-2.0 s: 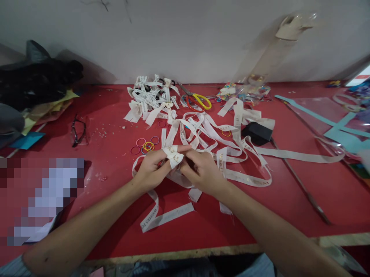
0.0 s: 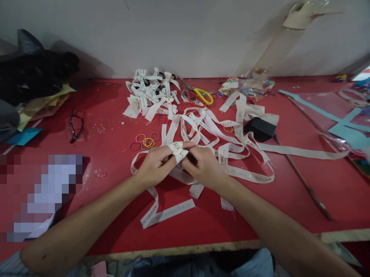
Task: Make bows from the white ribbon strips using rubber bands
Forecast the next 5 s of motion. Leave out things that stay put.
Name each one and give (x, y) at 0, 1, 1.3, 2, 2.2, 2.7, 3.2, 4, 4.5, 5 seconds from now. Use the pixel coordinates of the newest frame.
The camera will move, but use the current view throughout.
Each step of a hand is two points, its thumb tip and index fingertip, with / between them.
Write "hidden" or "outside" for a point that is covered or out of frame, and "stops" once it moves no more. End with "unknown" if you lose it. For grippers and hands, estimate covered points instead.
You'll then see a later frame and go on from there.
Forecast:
white printed ribbon bow: (179, 152) (178, 152) (179, 152) (179, 152) (179, 152) (179, 152) (179, 152) (179, 152) (173, 147) (171, 147)
left hand: (180, 154)/(193, 144) (179, 155)/(192, 145) (181, 155)/(192, 145) (184, 154)/(193, 149) (184, 154)/(193, 149) (183, 155)/(193, 149) (183, 154)/(193, 149) (180, 154)/(192, 144) (179, 146)/(188, 141) (179, 144)/(186, 147)
right hand: (182, 156)/(189, 163) (183, 157)/(189, 163) (183, 157)/(189, 162) (182, 157)/(189, 162) (183, 157)/(190, 163) (183, 158)/(194, 165) (183, 157)/(193, 165) (182, 158)/(193, 165) (180, 155)/(188, 164) (176, 162)/(179, 166)

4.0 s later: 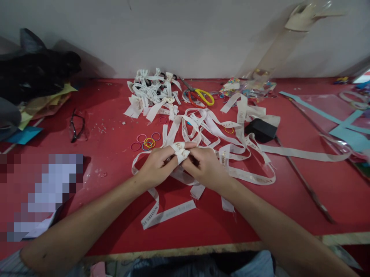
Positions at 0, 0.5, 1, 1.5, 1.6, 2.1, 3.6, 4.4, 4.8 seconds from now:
white printed ribbon bow: (180, 152) (175, 148) (173, 147) (171, 148) (170, 147) (166, 144) (176, 151) (172, 148) (179, 153)
left hand: (181, 155)/(193, 144) (180, 146)/(189, 141) (180, 145)/(188, 148) (176, 141)/(183, 150) (175, 140)/(183, 148) (173, 140)/(181, 141) (185, 154)/(190, 147) (180, 149)/(185, 147) (187, 157)/(178, 169)
right hand: (184, 158)/(194, 166) (182, 156)/(189, 164) (178, 162)/(181, 166) (176, 165)/(179, 170) (176, 164)/(181, 171) (179, 161)/(186, 169) (189, 148)/(195, 158) (185, 159)/(191, 169) (199, 141)/(205, 153)

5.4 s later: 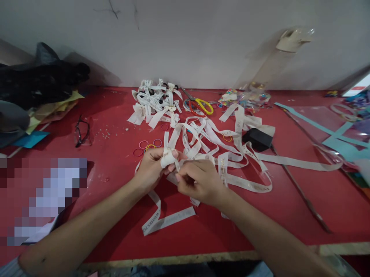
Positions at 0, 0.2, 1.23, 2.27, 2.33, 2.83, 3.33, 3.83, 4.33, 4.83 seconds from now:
white printed ribbon bow: (169, 159) (169, 164) (169, 168) (158, 158) (158, 158) (159, 158) (166, 161) (170, 165) (166, 160) (169, 159)
yellow rubber band: (150, 148) (150, 148) hidden (171, 164) (171, 164) (173, 164) (184, 157) (184, 156) (174, 162) (178, 157)
left hand: (179, 150)/(176, 167) (185, 164)/(186, 171) (184, 165)/(177, 181) (171, 155)/(171, 160) (169, 153)/(169, 159) (168, 153)/(170, 162) (177, 157)/(180, 163) (184, 162)/(186, 169) (175, 152)/(180, 158) (178, 156)/(182, 152)
right hand: (179, 173)/(184, 182) (179, 171)/(180, 175) (165, 157)/(166, 156) (178, 166)/(195, 169) (178, 166)/(195, 169) (179, 165)/(196, 171) (188, 159)/(203, 166) (185, 160)/(200, 167) (180, 164)/(179, 164) (186, 158)/(185, 157)

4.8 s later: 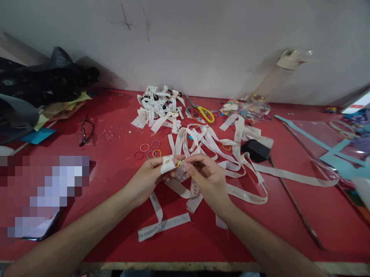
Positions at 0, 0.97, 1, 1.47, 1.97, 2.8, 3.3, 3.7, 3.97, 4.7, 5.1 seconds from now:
white printed ribbon bow: (169, 165) (164, 164) (164, 165) (171, 167) (172, 164) (178, 167) (181, 166) (184, 162) (182, 174) (187, 187) (190, 204)
left hand: (177, 162)/(182, 158) (176, 159)/(177, 159) (175, 159)/(177, 159) (178, 165)/(183, 161) (180, 163)/(185, 156) (177, 164)/(188, 160) (178, 167)/(189, 170) (175, 164)/(179, 164) (181, 175)/(185, 166) (179, 194)/(186, 176) (186, 214)/(181, 200)
right hand: (185, 164)/(184, 163) (171, 177)/(170, 172) (171, 177)/(170, 172) (174, 176)/(174, 177) (178, 172)/(181, 169) (181, 169)/(182, 167) (183, 168)/(184, 166) (185, 167)/(187, 163) (183, 180)/(183, 174) (188, 191)/(187, 183) (193, 205)/(190, 195)

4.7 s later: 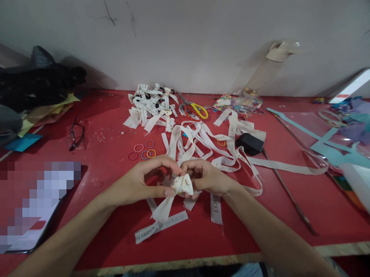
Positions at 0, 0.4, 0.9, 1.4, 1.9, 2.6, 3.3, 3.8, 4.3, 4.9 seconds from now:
white printed ribbon bow: (182, 185) (185, 202) (182, 189) (183, 190) (181, 190) (172, 173) (164, 174) (166, 177) stops
left hand: (174, 193)/(181, 174) (182, 213)/(176, 199) (183, 197)/(177, 197) (183, 195)/(179, 196) (182, 196)/(172, 199) (168, 169)/(161, 180) (168, 162)/(159, 174) (171, 167)/(159, 178) (169, 165)/(160, 178) (168, 165)/(163, 176)
right hand: (183, 189)/(183, 181) (189, 203)/(185, 193) (183, 191)/(181, 184) (183, 190)/(178, 187) (182, 192)/(175, 187) (175, 177)/(183, 169) (174, 180)/(168, 170) (175, 184)/(165, 180) (179, 176)/(170, 176) (178, 178)/(166, 181)

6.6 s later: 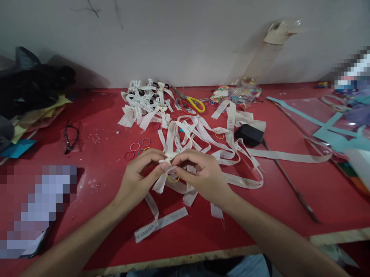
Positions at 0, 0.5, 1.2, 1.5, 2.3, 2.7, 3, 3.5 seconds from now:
white printed ribbon bow: (165, 169) (166, 173) (169, 172) (168, 175) (169, 175) stops
left hand: (166, 162)/(167, 168) (170, 166)/(168, 179) (167, 171)/(168, 162) (166, 170)/(170, 168) (167, 169)/(168, 169) (167, 168)/(168, 168) (171, 168)/(170, 169) (168, 171)/(172, 168)
right hand: (172, 168)/(171, 169) (171, 176)/(169, 176) (174, 173)/(173, 173) (175, 173)/(172, 172) (173, 172)/(172, 169) (174, 170)/(170, 167) (174, 171)/(171, 171) (176, 170)/(173, 169)

